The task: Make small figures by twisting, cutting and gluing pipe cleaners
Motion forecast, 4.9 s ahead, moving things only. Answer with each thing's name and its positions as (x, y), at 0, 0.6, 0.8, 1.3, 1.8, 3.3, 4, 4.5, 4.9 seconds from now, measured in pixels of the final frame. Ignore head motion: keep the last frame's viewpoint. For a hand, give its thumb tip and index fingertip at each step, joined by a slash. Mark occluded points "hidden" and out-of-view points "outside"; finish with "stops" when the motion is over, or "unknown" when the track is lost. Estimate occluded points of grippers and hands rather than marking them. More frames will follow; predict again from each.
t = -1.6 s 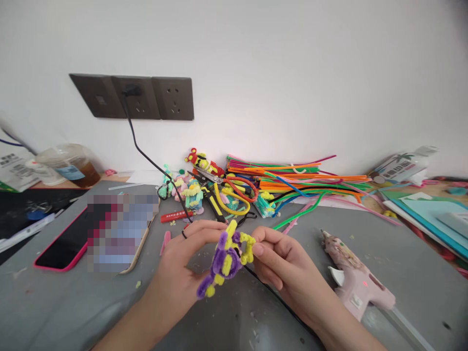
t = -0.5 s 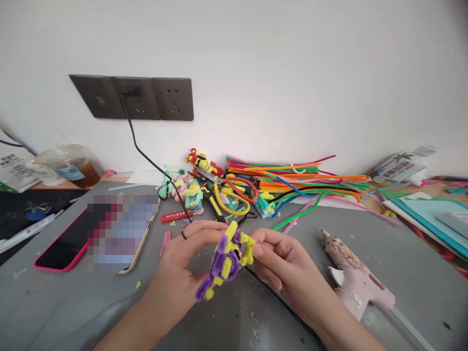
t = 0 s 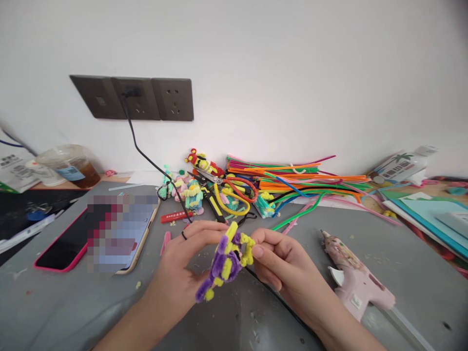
purple and yellow pipe cleaner figure: (227, 260) (227, 260) (227, 260) (208, 225) (202, 201) (240, 250) (253, 245) (247, 249) (218, 226)
right hand: (248, 241)/(250, 257) (249, 242)/(250, 259) (249, 241)/(250, 258) (266, 223)/(255, 237) (257, 225)/(251, 239) (247, 247)/(235, 238) (253, 236)/(250, 232) (248, 253)/(243, 224) (256, 218)/(241, 195)

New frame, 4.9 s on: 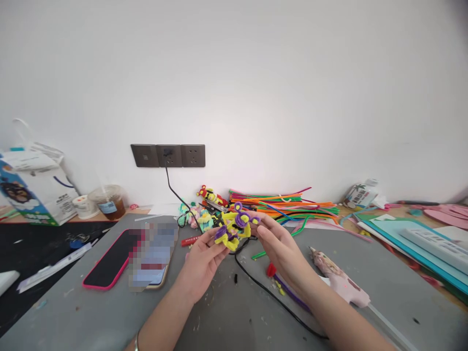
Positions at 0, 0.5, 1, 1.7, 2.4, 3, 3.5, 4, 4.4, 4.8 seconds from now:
purple and yellow pipe cleaner figure: (236, 229) (218, 217) (213, 206) (191, 183) (190, 197) stops
left hand: (228, 239)/(221, 229) (220, 234)/(215, 224) (217, 228)/(213, 223) (222, 233)/(224, 237) (221, 231)/(223, 238) (222, 233)/(223, 238) (226, 236)/(224, 238) stops
right hand: (256, 226)/(246, 216) (221, 212)/(218, 196) (215, 196)/(211, 184) (195, 181)/(187, 169) (191, 193)/(187, 179) (208, 187)/(210, 190) (264, 173)/(255, 175) (280, 204)/(277, 206) (271, 214)/(268, 218) (264, 216)/(262, 210)

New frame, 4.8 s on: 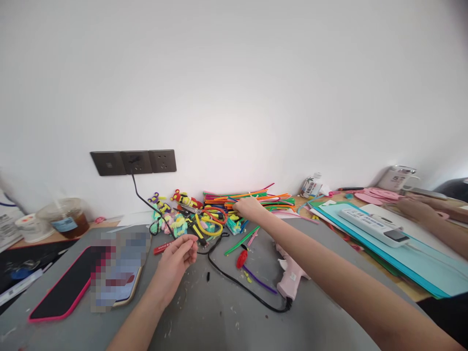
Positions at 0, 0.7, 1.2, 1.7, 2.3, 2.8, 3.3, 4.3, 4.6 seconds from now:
bunch of yellow pipe cleaners: hidden (250, 180) (248, 170) (199, 268) (201, 252) (202, 251) (202, 256) (192, 280) (191, 277)
left hand: (196, 239)/(197, 241) (197, 239)/(198, 242) (183, 230)/(185, 230) (209, 251)/(212, 265) (207, 243)/(212, 254) (206, 242)/(211, 253) (208, 244)/(212, 254) (200, 239)/(197, 252) (196, 237)/(196, 241)
right hand: (235, 214)/(234, 208) (243, 161)/(244, 165) (265, 110)/(272, 130) (207, 208)/(213, 215) (204, 223)/(195, 235) (199, 229)/(196, 240) (203, 224)/(201, 230) (197, 247)/(180, 249) (192, 251)/(176, 244)

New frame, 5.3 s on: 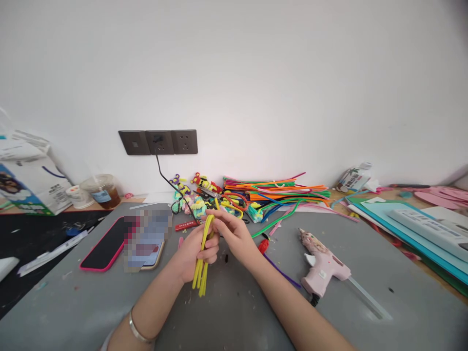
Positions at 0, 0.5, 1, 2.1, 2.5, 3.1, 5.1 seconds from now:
bunch of yellow pipe cleaners: (204, 255) (207, 259) (214, 249) (221, 239) (220, 244) (200, 228) (197, 222)
scissors with yellow and red handles: (224, 204) (224, 204) (224, 204) (224, 204) (224, 204) (224, 204) (241, 226)
left hand: (220, 220)/(214, 234) (220, 219)/(221, 239) (224, 223)/(229, 241) (228, 231)/(220, 249) (232, 235)/(219, 253) (213, 214)/(203, 234) (208, 218)/(205, 229)
right hand: (214, 219)/(203, 213) (221, 221)/(207, 222) (228, 217)/(213, 214) (212, 231)/(209, 218) (223, 213)/(211, 232) (229, 206)/(228, 201) (237, 217)/(239, 243)

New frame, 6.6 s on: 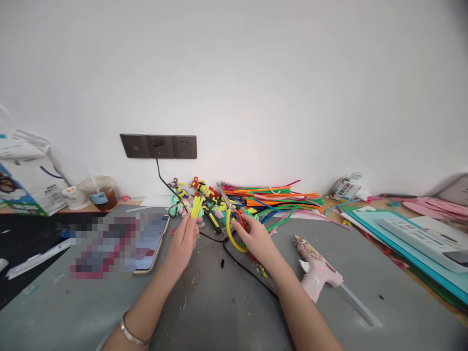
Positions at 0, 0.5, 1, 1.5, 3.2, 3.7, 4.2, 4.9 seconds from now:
bunch of yellow pipe cleaners: (193, 221) (201, 219) (202, 220) (203, 220) (206, 222) (206, 220) (206, 221) (197, 226)
single yellow pipe cleaner: hidden hidden hidden hidden (297, 187) (279, 178) (304, 145) (241, 206)
scissors with yellow and red handles: (233, 220) (227, 229) stops
left hand: (197, 215)/(200, 223) (204, 220)/(208, 225) (204, 221)/(208, 228) (205, 221)/(208, 228) (207, 224)/(211, 230) (205, 224)/(210, 230) (208, 223)/(211, 230) (217, 229)/(210, 227)
right hand: (230, 220)/(235, 227) (228, 224)/(227, 227) (278, 215)/(264, 212) (259, 205)/(257, 202) (273, 199)/(292, 212) (285, 203)/(284, 200) (310, 167)/(301, 178) (223, 215)/(221, 222)

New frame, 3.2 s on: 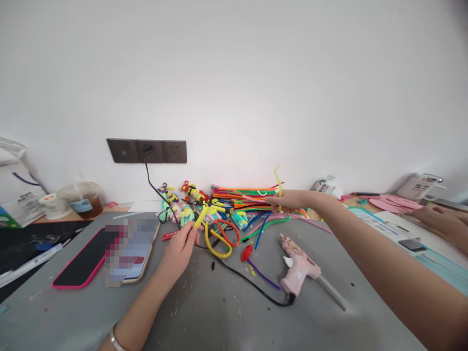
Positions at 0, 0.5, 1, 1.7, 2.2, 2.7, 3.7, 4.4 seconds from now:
bunch of yellow pipe cleaners: (197, 226) (197, 224) (196, 224) (188, 230) (178, 225) (169, 224) (182, 232) (185, 233)
single yellow pipe cleaner: (280, 189) (265, 181) (285, 151) (230, 209) (236, 214) (230, 228) (207, 291) (207, 296)
left hand: (198, 228)/(202, 233) (196, 227)/(201, 234) (199, 227)/(202, 234) (207, 232)/(201, 231) (196, 221)/(192, 227) (187, 217)/(180, 222) (207, 234)/(203, 237) (208, 236)/(205, 237)
right hand: (259, 201)/(277, 213) (271, 204)/(270, 202) (291, 171)/(283, 181) (213, 218)/(212, 225) (209, 229)/(210, 236) (261, 203)/(255, 214) (204, 238)/(204, 269) (206, 241)/(206, 275)

